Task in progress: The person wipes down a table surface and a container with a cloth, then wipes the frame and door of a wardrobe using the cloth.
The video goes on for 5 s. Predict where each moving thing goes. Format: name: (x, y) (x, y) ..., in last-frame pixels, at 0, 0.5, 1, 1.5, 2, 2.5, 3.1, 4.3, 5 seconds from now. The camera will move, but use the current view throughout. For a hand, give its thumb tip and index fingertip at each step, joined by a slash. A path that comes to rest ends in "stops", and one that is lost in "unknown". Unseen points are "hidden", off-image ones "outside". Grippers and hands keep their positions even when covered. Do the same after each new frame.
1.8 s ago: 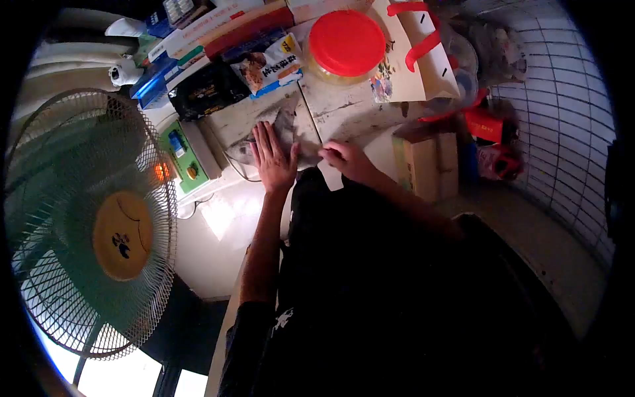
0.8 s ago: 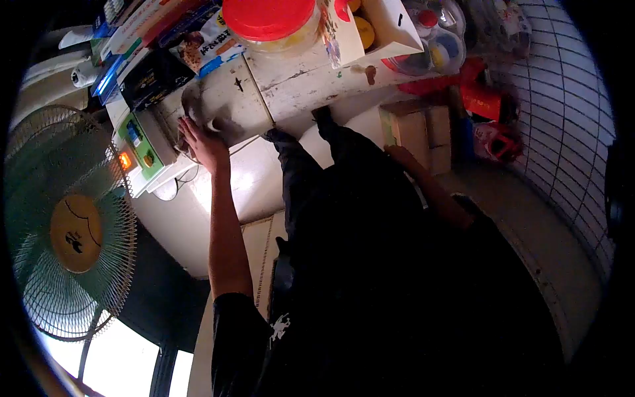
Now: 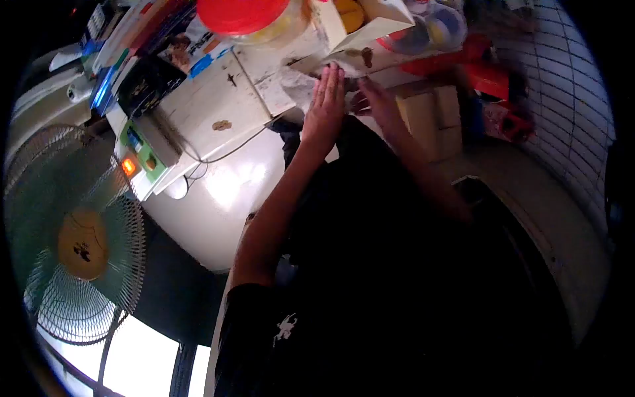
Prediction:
grey-white cleaning cloth: (316, 87) (317, 116) (367, 106) (344, 96) (335, 99) (326, 120) (324, 125) (340, 120) (323, 120)
left hand: (337, 100)/(341, 72) (316, 146)/(315, 109) (364, 106)/(356, 90) (360, 95)/(356, 84) (350, 103)/(343, 83) (341, 111)/(332, 84) (342, 111)/(337, 85) (357, 112)/(354, 82) (339, 112)/(334, 83)
right hand: (365, 82)/(357, 91) (340, 100)/(337, 98) (361, 84)/(363, 86) (358, 73)/(360, 83) (354, 81)/(353, 85) (342, 83)/(341, 88) (340, 77)/(341, 85) (352, 79)/(353, 78) (339, 79)/(342, 80)

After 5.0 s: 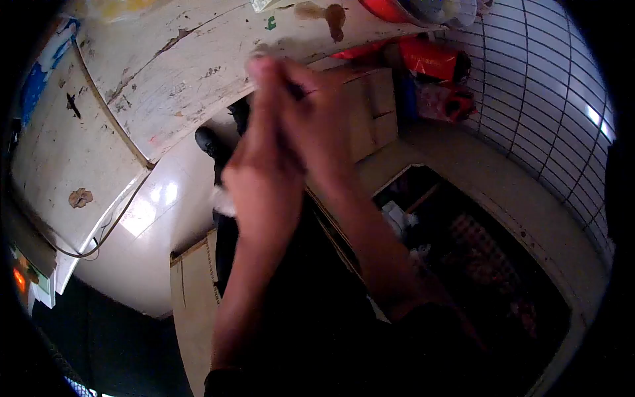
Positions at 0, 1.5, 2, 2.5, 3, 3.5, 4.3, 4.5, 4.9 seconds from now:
grey-white cleaning cloth: (248, 159) hidden (194, 200) (248, 206) (262, 205) (238, 203) (187, 191) (186, 155) (171, 160)
left hand: (277, 135)/(265, 75) (231, 158)/(202, 103) (228, 175)/(211, 123) (269, 214)/(232, 180) (275, 216)/(261, 186) (238, 235)/(234, 216) (216, 198)/(194, 179) (204, 168)/(184, 143) (194, 178)/(163, 138)
right hand: (278, 64)/(279, 67) (209, 106)/(216, 115) (201, 127)/(202, 117) (282, 164)/(277, 192) (266, 188)/(257, 185) (265, 220)/(260, 196) (215, 188)/(207, 162) (207, 148)/(214, 141) (179, 142)/(187, 137)

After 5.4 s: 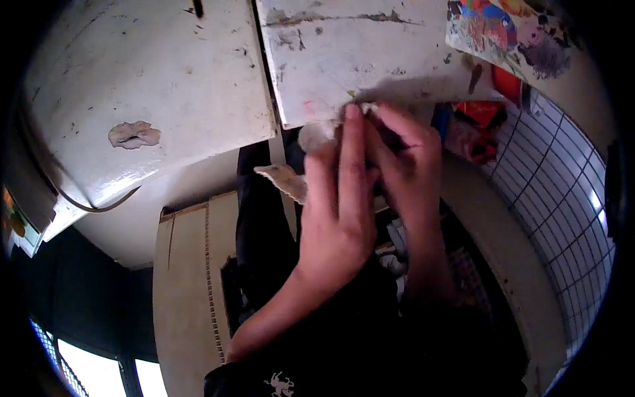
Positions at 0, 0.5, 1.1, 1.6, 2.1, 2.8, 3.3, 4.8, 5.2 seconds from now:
grey-white cleaning cloth: (319, 147) (304, 157) (336, 150) (335, 146) (330, 152) (327, 149) (342, 145) (285, 182) (357, 388)
left hand: (363, 168)/(357, 112) (353, 170)/(345, 112) (385, 170)/(393, 107) (359, 166)/(356, 104) (366, 158)/(366, 103) (357, 159)/(362, 113) (373, 166)/(384, 119) (352, 191)/(358, 116) (265, 387)/outside
right hand: (357, 125)/(356, 113) (347, 117)/(347, 100) (394, 114)/(394, 99) (380, 115)/(378, 100) (374, 110)/(375, 96) (371, 121)/(369, 111) (387, 121)/(389, 119) (345, 116)/(358, 122) outside

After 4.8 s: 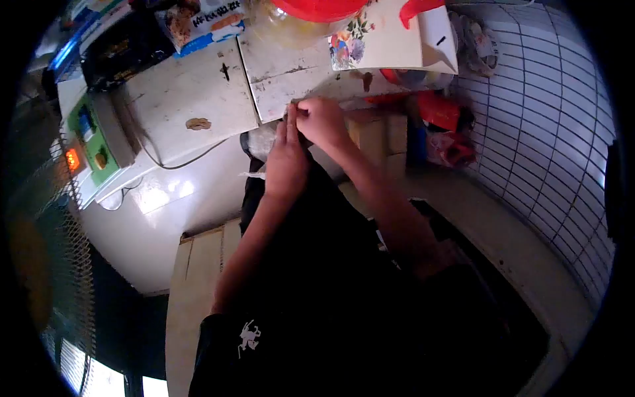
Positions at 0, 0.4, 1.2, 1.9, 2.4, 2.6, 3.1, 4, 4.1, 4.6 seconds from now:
grey-white cleaning cloth: (266, 142) (269, 160) (240, 237) (166, 296) (171, 289) (200, 327) outside outside outside outside
left hand: (295, 142)/(290, 107) (240, 178)/(239, 153) (188, 271)/(169, 261) (184, 319)/(169, 319) (209, 318)/(211, 323) (245, 321)/(248, 329) outside outside outside outside
right hand: (291, 113)/(301, 116) (275, 165)/(268, 144) (254, 164)/(233, 162) (150, 258)/(144, 266) (134, 271)/(131, 278) (172, 329)/(179, 341) outside outside outside outside

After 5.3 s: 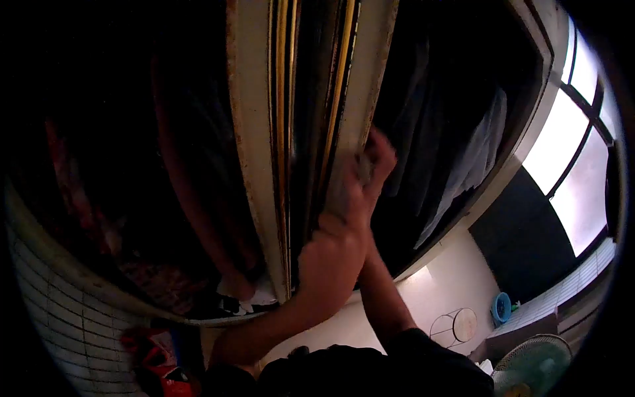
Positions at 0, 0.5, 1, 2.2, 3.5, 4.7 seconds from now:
grey-white cleaning cloth: (349, 179) (353, 173) (347, 207) (307, 194) (309, 36) (264, 166)
left hand: (346, 218)/(346, 174) (354, 216)/(358, 178) (338, 252)/(333, 213) (309, 265)/(303, 245) (321, 47)/(323, 53) (279, 184)/(255, 156)
right hand: (342, 159)/(368, 133) (351, 144)/(373, 119) (337, 180)/(357, 162) (336, 232)/(355, 181) (391, 170)/(383, 106) (291, 186)/(330, 120)

